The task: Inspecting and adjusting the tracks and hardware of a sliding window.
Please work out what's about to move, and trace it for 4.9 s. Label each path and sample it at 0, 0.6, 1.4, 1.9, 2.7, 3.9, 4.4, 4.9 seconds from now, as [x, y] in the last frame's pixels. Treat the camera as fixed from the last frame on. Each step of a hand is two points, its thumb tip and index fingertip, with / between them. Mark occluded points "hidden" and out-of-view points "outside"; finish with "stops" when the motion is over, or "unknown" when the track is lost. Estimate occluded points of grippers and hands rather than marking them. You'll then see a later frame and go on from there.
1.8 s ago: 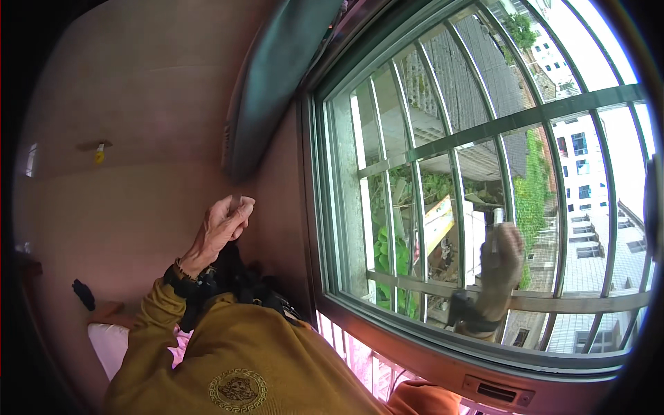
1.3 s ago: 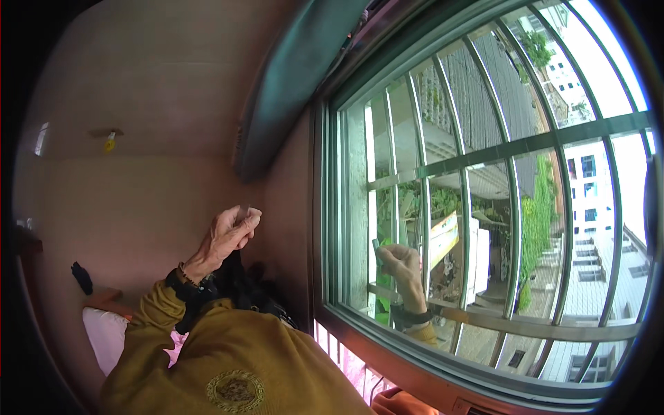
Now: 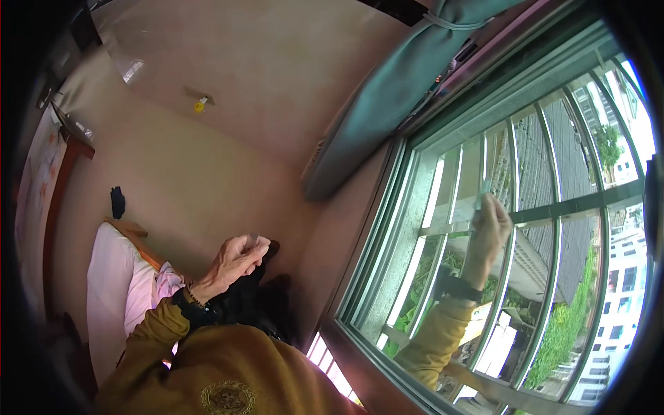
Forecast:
small thin metal scraper blade: [485, 191] [477, 186] [447, 233] [445, 342] [519, 371] [456, 366] [393, 338] [408, 347]
small flat gray-brown piece: [250, 245] [262, 243] [295, 226] [407, 126] [348, 275] [343, 284] stops
left hand: [266, 245]/[268, 249] [276, 249]/[278, 254] [313, 236]/[312, 238] [415, 144]/[406, 150] [358, 291]/[348, 286] [349, 299]/[347, 287] stops
right hand: [485, 203]/[478, 203] [476, 193]/[469, 198] [441, 242]/[434, 250] [439, 347]/[432, 352] [511, 374]/[508, 382] [462, 364]/[461, 367] [397, 342]/[393, 349] [416, 352]/[417, 352]

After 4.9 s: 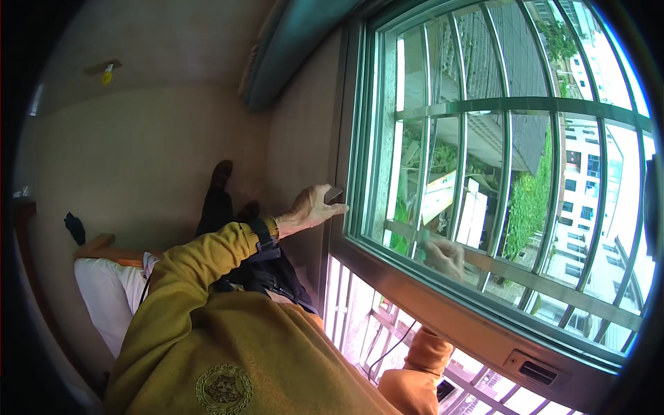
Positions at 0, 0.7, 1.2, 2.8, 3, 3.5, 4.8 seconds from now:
small thin metal scraper blade: [421, 241] [421, 235] [463, 232] [387, 175] [443, 141] [393, 124] [433, 78]
right hand: [432, 245]/[431, 244] [429, 238]/[427, 237] [459, 235]/[455, 237] [411, 169]/[402, 176] [450, 149]/[440, 154] [399, 124]/[394, 133] [439, 78]/[435, 88]

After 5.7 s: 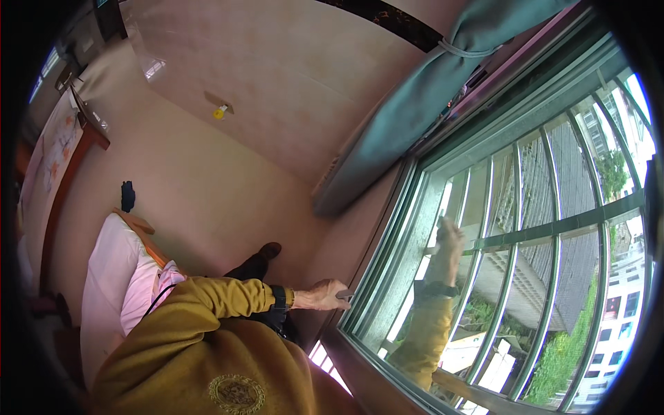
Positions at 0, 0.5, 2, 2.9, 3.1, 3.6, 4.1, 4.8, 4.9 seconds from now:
small thin metal scraper blade: [441, 220] [465, 215] [474, 393] [531, 399] [484, 365] [592, 346] [538, 305] hidden hidden
small flat gray-brown piece: [343, 293] [343, 293] [344, 301] [338, 264] [324, 208] hidden hidden hidden hidden
right hand: [446, 220]/[440, 224] [467, 219]/[460, 228] [469, 402]/[453, 407] [510, 403]/[515, 408] [483, 370]/[486, 371] [594, 353]/[588, 358] [542, 311]/[537, 315] unknown

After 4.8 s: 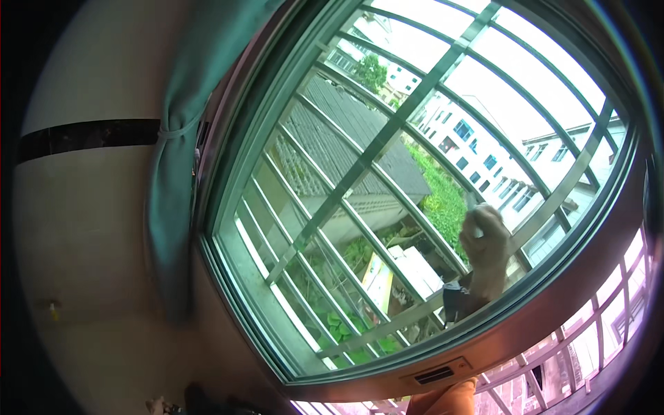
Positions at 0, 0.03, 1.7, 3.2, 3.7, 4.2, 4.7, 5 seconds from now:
small thin metal scraper blade: [472, 205] [469, 211] [505, 163] [335, 235] [401, 171] [434, 212] [315, 298] [409, 238]
right hand: [470, 209]/[466, 216] [460, 215]/[457, 221] [493, 167]/[485, 163] [349, 228]/[343, 228] [407, 179]/[401, 183] [438, 220]/[435, 214] [332, 292]/[331, 299] [425, 235]/[417, 237]

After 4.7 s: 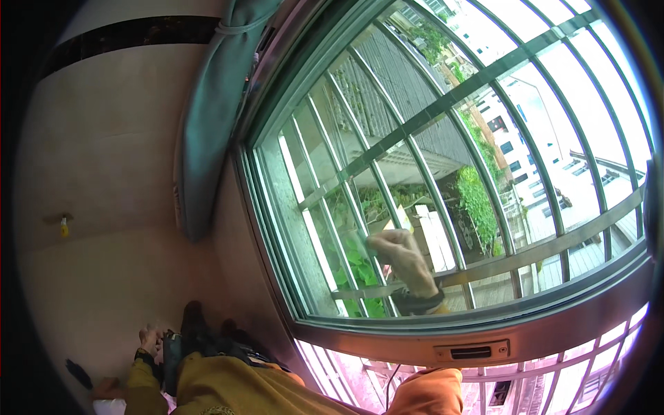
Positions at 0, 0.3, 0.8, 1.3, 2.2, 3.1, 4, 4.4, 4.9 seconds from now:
small thin metal scraper blade: [362, 241] [480, 205] [519, 208] [558, 211] [342, 278] [347, 379] [264, 360] [237, 314] [211, 271]
small flat gray-brown piece: hidden hidden hidden hidden hidden [257, 311] [249, 342] [226, 288] [203, 247]
left hand: [156, 325]/[155, 327] [156, 319]/[160, 323] [164, 314]/[164, 320] [159, 316]/[159, 320] [151, 310]/[149, 311] [266, 323]/[263, 323] [264, 356]/[258, 357] [238, 303]/[233, 308] [214, 262]/[209, 267]
right hand: [383, 238]/[379, 246] [497, 208]/[488, 207] [607, 193]/[602, 203] [564, 218]/[559, 233] [355, 277]/[354, 281] [343, 384]/[344, 380] [260, 361]/[259, 364] [268, 328]/[249, 317] [237, 282]/[227, 283]

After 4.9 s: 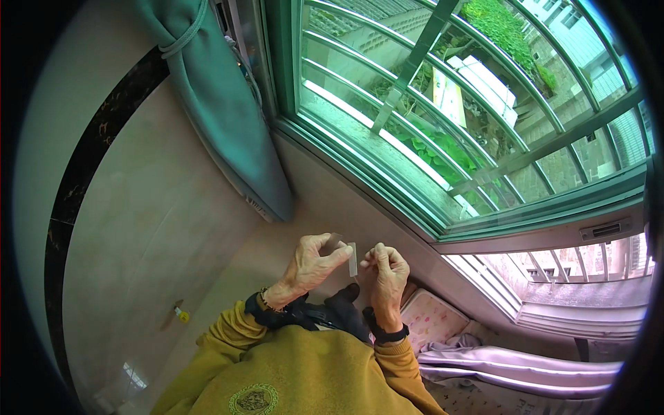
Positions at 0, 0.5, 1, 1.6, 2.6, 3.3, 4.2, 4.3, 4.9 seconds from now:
small thin metal scraper blade: [353, 259] [338, 247] [320, 194] [333, 174] [280, 128] [295, 141] hidden hidden hidden
small flat gray-brown piece: [330, 245] [315, 234] [295, 187] [309, 166] [266, 116] [269, 139] hidden hidden hidden
green-tinted sliding window sash with metal frame: [482, 57] [482, 57] [482, 57] [482, 57] [482, 57] [482, 57] outside outside [525, 44]
left hand: [350, 249]/[347, 256] [331, 237]/[330, 243] [312, 183]/[309, 193] [327, 163]/[324, 172] [281, 112]/[280, 122] [283, 131]/[284, 140] [243, 70]/[247, 65] [244, 70]/[249, 66] [293, 82]/[298, 79]
right hand: [378, 248]/[368, 255] [392, 246]/[382, 253] [509, 240]/[537, 256] [516, 224]/[545, 250] [549, 244]/[551, 237] [551, 223]/[545, 209] [527, 249]/[539, 251] [527, 252]/[533, 248] [566, 283]/[581, 291]

